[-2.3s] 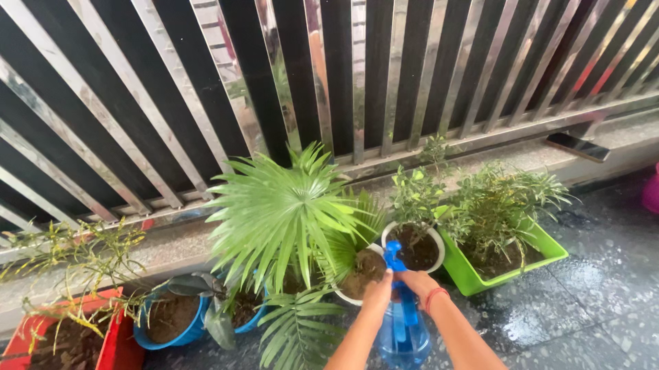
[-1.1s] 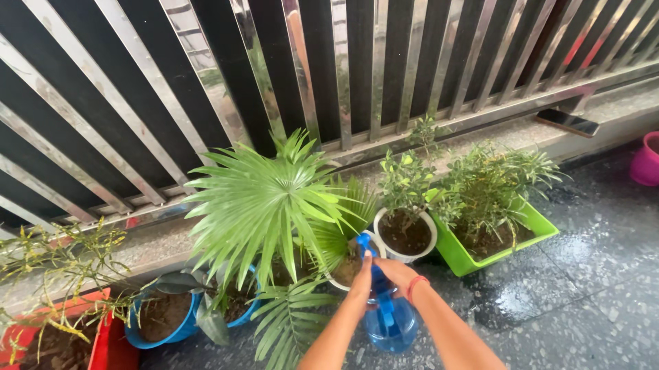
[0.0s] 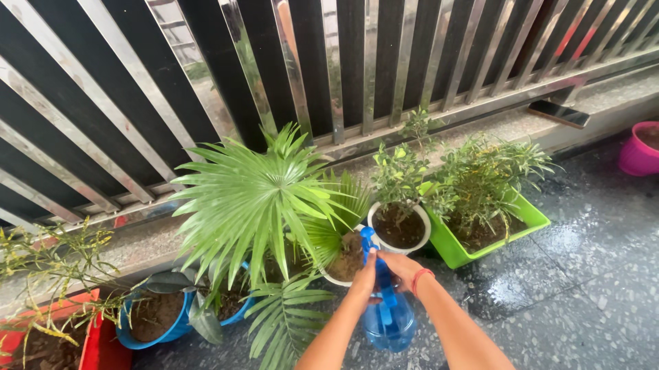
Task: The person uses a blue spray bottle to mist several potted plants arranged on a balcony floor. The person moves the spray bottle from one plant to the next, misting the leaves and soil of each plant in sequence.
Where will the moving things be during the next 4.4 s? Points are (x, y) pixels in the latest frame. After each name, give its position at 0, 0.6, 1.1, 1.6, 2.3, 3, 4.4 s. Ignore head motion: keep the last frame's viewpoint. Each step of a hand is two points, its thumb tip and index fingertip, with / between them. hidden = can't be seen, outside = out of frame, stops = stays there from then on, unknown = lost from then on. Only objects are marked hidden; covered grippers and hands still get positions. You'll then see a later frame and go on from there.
blue spray bottle: (385, 302) (388, 292) (400, 290) (389, 291) (389, 292) (401, 280) (413, 283)
left hand: (371, 251)/(382, 271) (386, 239)/(398, 262) (390, 243)/(398, 260) (376, 243)/(382, 257) (383, 244)/(390, 261) (407, 239)/(411, 237) (426, 252)/(418, 239)
right hand: (375, 251)/(372, 265) (391, 238)/(391, 251) (396, 243)/(391, 251) (383, 249)/(379, 256) (387, 248)/(384, 252) (413, 232)/(407, 246) (425, 233)/(422, 245)

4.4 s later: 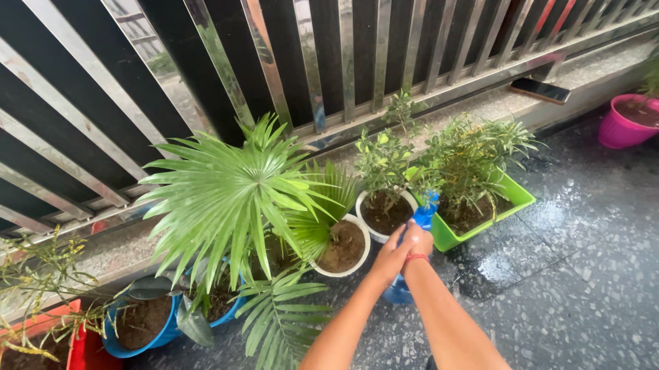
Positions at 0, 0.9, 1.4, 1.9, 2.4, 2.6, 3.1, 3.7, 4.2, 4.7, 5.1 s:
blue spray bottle: (403, 269) (405, 267) (411, 269) (424, 263) (421, 261) (420, 265) (420, 265) (420, 265) (419, 265) (409, 271) (391, 274)
left hand: (414, 238)/(406, 225) (415, 240)/(403, 223) (423, 243)/(405, 227) (440, 231)/(424, 218) (436, 227)/(430, 216) (437, 230)/(433, 221) (435, 228)/(425, 218) (434, 228)/(425, 218) (435, 227)/(423, 216) (421, 233)/(412, 232) (385, 228)/(386, 240)
right hand: (413, 219)/(410, 230) (411, 219)/(408, 232) (419, 221)/(411, 232) (429, 217)/(424, 226) (427, 217)/(421, 227) (430, 215)/(420, 228) (431, 213)/(421, 228) (430, 214)/(421, 228) (427, 216)/(422, 228) (398, 230)/(396, 238) (385, 235)/(380, 243)

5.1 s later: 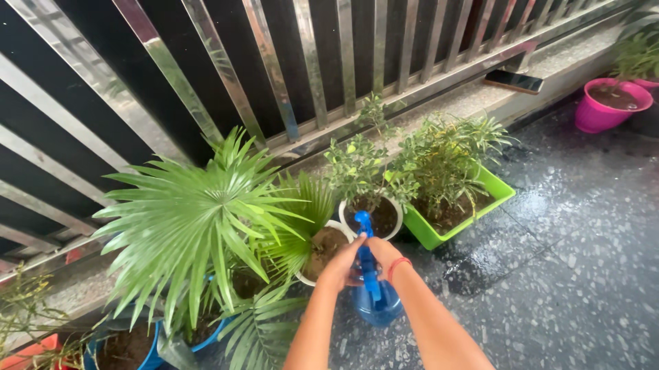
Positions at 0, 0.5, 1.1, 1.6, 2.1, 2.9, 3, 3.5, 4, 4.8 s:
blue spray bottle: (373, 282) (370, 279) (372, 283) (369, 278) (370, 280) (372, 284) (373, 285) (369, 284) (370, 284) (336, 320)
left hand: (362, 236)/(366, 247) (356, 233)/(365, 250) (360, 236)/(367, 252) (360, 235)/(366, 251) (358, 235)/(363, 249) (363, 238)/(365, 250) (364, 240)/(367, 251) (362, 239)/(363, 250) (363, 240)/(362, 250) (317, 275)/(327, 287)
right hand: (364, 242)/(360, 250) (360, 242)/(356, 248) (363, 243)/(362, 251) (364, 242)/(362, 251) (361, 242)/(360, 249) (365, 246)/(364, 251) (366, 246)/(364, 250) (362, 246)/(358, 250) (363, 248)/(360, 252) (320, 281)/(322, 287)

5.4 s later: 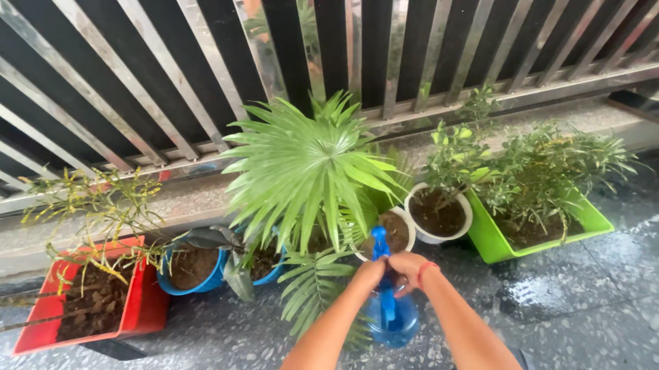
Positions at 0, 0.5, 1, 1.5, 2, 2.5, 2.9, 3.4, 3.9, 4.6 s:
blue spray bottle: (388, 300) (402, 298) (400, 306) (398, 305) (395, 300) (397, 300) (395, 299) stops
left hand: (385, 255)/(388, 270) (400, 260)/(403, 269) (395, 261)/(399, 275) (394, 264)/(399, 275) (395, 265)/(396, 276) (398, 270)/(400, 276) (393, 261)/(397, 270) (394, 259)/(400, 267) (399, 267)/(401, 273) (386, 262)/(390, 272)
right hand: (385, 264)/(381, 269) (401, 271)/(399, 276) (399, 276)/(396, 281) (399, 277)/(395, 278) (397, 272)/(391, 276) (392, 267)/(391, 277) (394, 268)/(389, 274) (391, 266)/(388, 274) (391, 268)/(389, 276) (386, 264)/(386, 271)

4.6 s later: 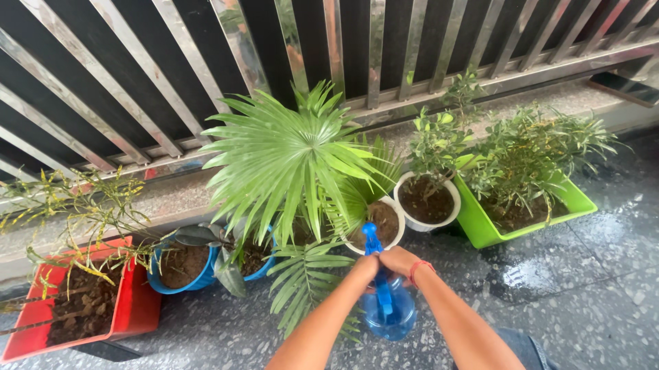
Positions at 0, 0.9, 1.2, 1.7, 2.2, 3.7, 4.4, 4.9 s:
blue spray bottle: (384, 293) (383, 291) (362, 287) (349, 286) (350, 280) stops
left hand: (378, 254)/(384, 263) (374, 252)/(381, 263) (355, 244)/(357, 258) (337, 247)/(343, 264) (336, 244)/(339, 261) (340, 239)/(340, 253) stops
right hand: (378, 256)/(378, 263) (376, 257)/(374, 268) (359, 257)/(355, 266) (342, 255)/(345, 268) (342, 253)/(340, 258) (347, 250)/(345, 255) stops

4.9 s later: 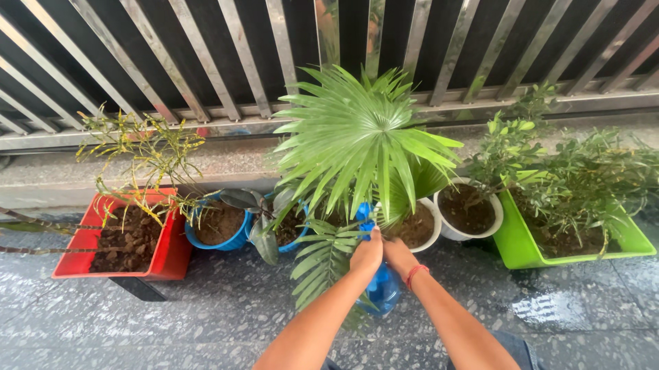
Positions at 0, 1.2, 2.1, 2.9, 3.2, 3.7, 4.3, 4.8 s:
blue spray bottle: (380, 273) (381, 274) (381, 275) (409, 294) (427, 284) (439, 284) (435, 277) (423, 279)
left hand: (375, 228)/(372, 247) (375, 229)/(373, 246) (373, 229)/(376, 252) (415, 251)/(413, 259) (438, 246)/(430, 255) (446, 241)/(435, 254) (442, 243)/(425, 250) (425, 239)/(409, 246)
right hand: (379, 237)/(376, 246) (379, 239)/(377, 249) (378, 238)/(378, 252) (411, 260)/(407, 267) (435, 255)/(428, 264) (444, 251)/(438, 261) (444, 250)/(435, 257) (428, 250)/(421, 254)

